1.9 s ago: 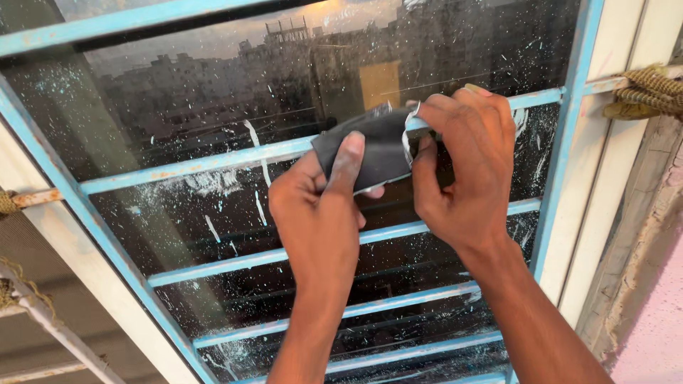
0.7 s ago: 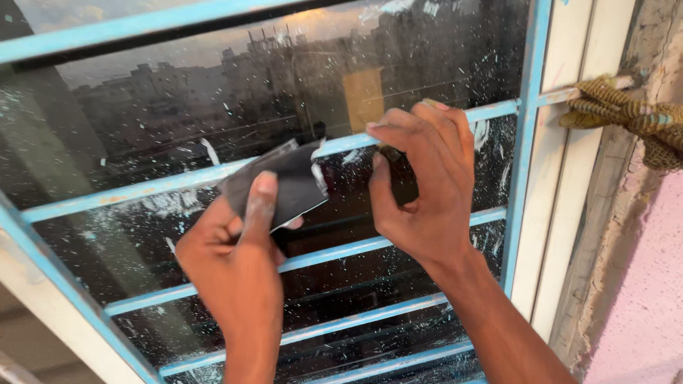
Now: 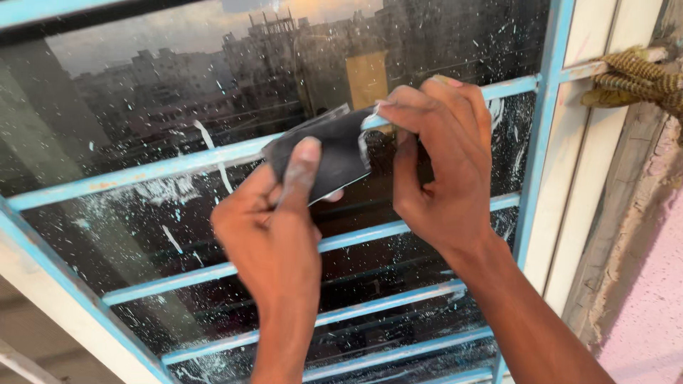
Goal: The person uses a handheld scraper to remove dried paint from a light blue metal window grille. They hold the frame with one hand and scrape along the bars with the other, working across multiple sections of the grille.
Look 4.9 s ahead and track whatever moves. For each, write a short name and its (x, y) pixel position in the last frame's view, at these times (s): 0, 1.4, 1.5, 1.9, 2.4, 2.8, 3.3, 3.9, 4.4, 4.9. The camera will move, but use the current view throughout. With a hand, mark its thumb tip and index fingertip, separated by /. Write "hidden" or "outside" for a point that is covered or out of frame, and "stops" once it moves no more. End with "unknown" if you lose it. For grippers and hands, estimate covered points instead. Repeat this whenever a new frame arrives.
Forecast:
folded dark gray sandpaper: (323, 156) (344, 144) (322, 153) (343, 142) (321, 152) (333, 136) (304, 140) (279, 150) (270, 153) (263, 154)
left hand: (301, 145)/(318, 156) (329, 149)/(342, 147) (301, 151)/(313, 147) (326, 142)/(343, 142) (295, 150)/(309, 138) (306, 138)/(327, 136) (282, 142)/(303, 136) (264, 148)/(283, 140) (247, 153)/(263, 162) (247, 152)/(267, 158)
right hand: (411, 137)/(387, 111) (408, 130)/(389, 114) (409, 132)/(387, 114) (410, 133)/(390, 109) (408, 132)/(388, 107) (402, 131)/(386, 106) stops

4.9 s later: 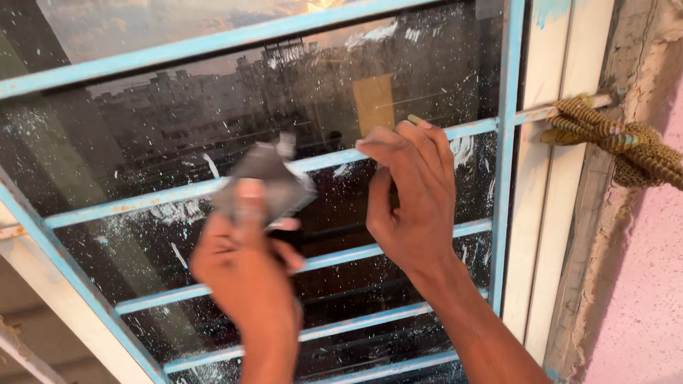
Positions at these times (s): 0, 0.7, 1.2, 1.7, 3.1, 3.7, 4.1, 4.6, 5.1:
folded dark gray sandpaper: (265, 183) (311, 178) (280, 178) (272, 180) (281, 183) (281, 186) (323, 173) (330, 171) (335, 168)
left hand: (250, 182)/(268, 187) (299, 182)/(309, 174) (270, 176)/(283, 173) (264, 178)/(278, 176) (267, 183)/(286, 182) (270, 179)/(284, 179) (308, 172)/(318, 163) (321, 171)/(330, 164) (326, 168)/(336, 158)

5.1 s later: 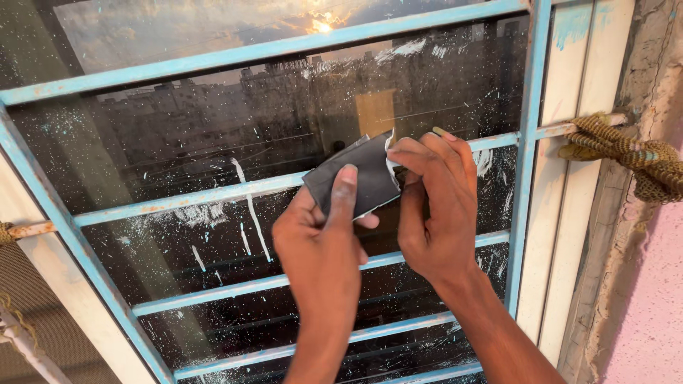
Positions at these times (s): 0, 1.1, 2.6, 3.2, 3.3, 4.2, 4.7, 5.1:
folded dark gray sandpaper: (354, 178) (352, 179) (332, 184) (347, 179) (346, 180) (334, 183) (301, 192) (297, 193)
left hand: (347, 178)/(354, 169) (345, 172)/(354, 169) (325, 175)/(333, 179) (341, 167)/(344, 168) (340, 176)/(343, 173) (330, 176)/(336, 167) (295, 185)/(303, 178) (295, 185)/(301, 179)
right hand: (416, 180)/(396, 156) (416, 179)/(394, 157) (393, 181)/(393, 157) (409, 180)/(415, 147) (409, 181)/(419, 145) (404, 184)/(414, 145) stops

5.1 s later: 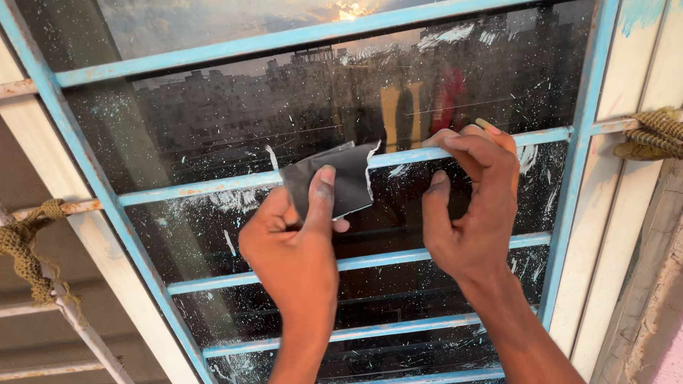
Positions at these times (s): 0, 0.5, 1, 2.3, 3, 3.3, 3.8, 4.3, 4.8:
folded dark gray sandpaper: (329, 182) (320, 180) (344, 175) (314, 187) (295, 187) (342, 178) (343, 186) (330, 182) (313, 178)
left hand: (328, 174)/(333, 169) (317, 172)/(324, 170) (340, 164)/(345, 162) (309, 178)/(315, 177) (289, 175)/(298, 179) (338, 176)/(343, 172) (338, 176)/(343, 172) (321, 177)/(327, 186) (302, 175)/(314, 179)

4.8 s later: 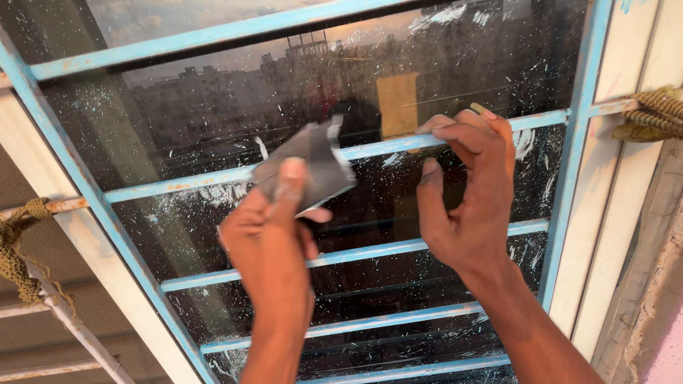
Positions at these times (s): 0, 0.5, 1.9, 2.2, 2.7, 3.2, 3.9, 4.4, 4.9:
folded dark gray sandpaper: (305, 170) (299, 169) (311, 258) (346, 266) (376, 269) (391, 271) (459, 251) stops
left hand: (294, 167)/(307, 171) (289, 163)/(302, 163) (297, 255)/(307, 236) (338, 256)/(349, 260) (368, 262)/(379, 261) (372, 279)/(388, 260) (381, 255)/(373, 236) (366, 262)/(366, 249) (361, 259)/(365, 253)
right hand: (433, 166)/(441, 130) (436, 165)/(442, 132) (440, 166)/(443, 131) (439, 165)/(441, 135) (443, 170)/(431, 138) (405, 313)/(383, 275) (465, 266)/(439, 245) (436, 259)/(427, 238) (426, 249)/(422, 228)

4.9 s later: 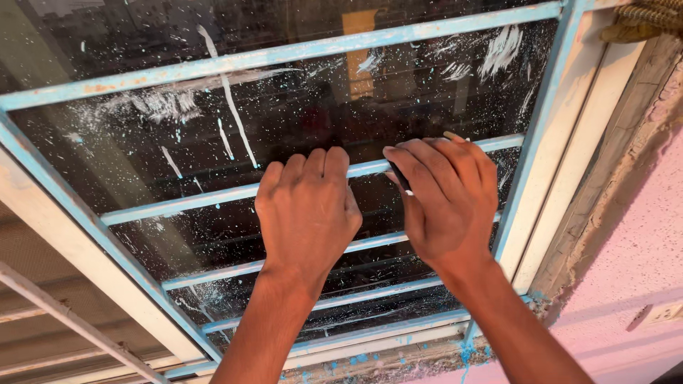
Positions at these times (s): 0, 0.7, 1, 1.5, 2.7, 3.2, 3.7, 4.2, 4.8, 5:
folded dark gray sandpaper: (427, 169) (487, 159) (398, 170) (411, 159) (475, 156) (480, 155) (465, 152) (447, 153) (427, 153) (482, 154)
left hand: (327, 188)/(332, 180) (322, 180)/(332, 179) (333, 182)/(336, 176) (329, 179)/(335, 173) (332, 181)/(338, 171) (336, 180)/(342, 168) (334, 182)/(340, 169) (334, 182)/(339, 174) stops
right hand: (395, 172)/(391, 149) (455, 163)/(452, 136) (383, 197)/(366, 165) (394, 186)/(375, 160) (453, 187)/(435, 156) (457, 187)/(445, 150) (445, 181)/(426, 155) (422, 187)/(411, 150) (402, 188)/(393, 157) (448, 180)/(450, 143)

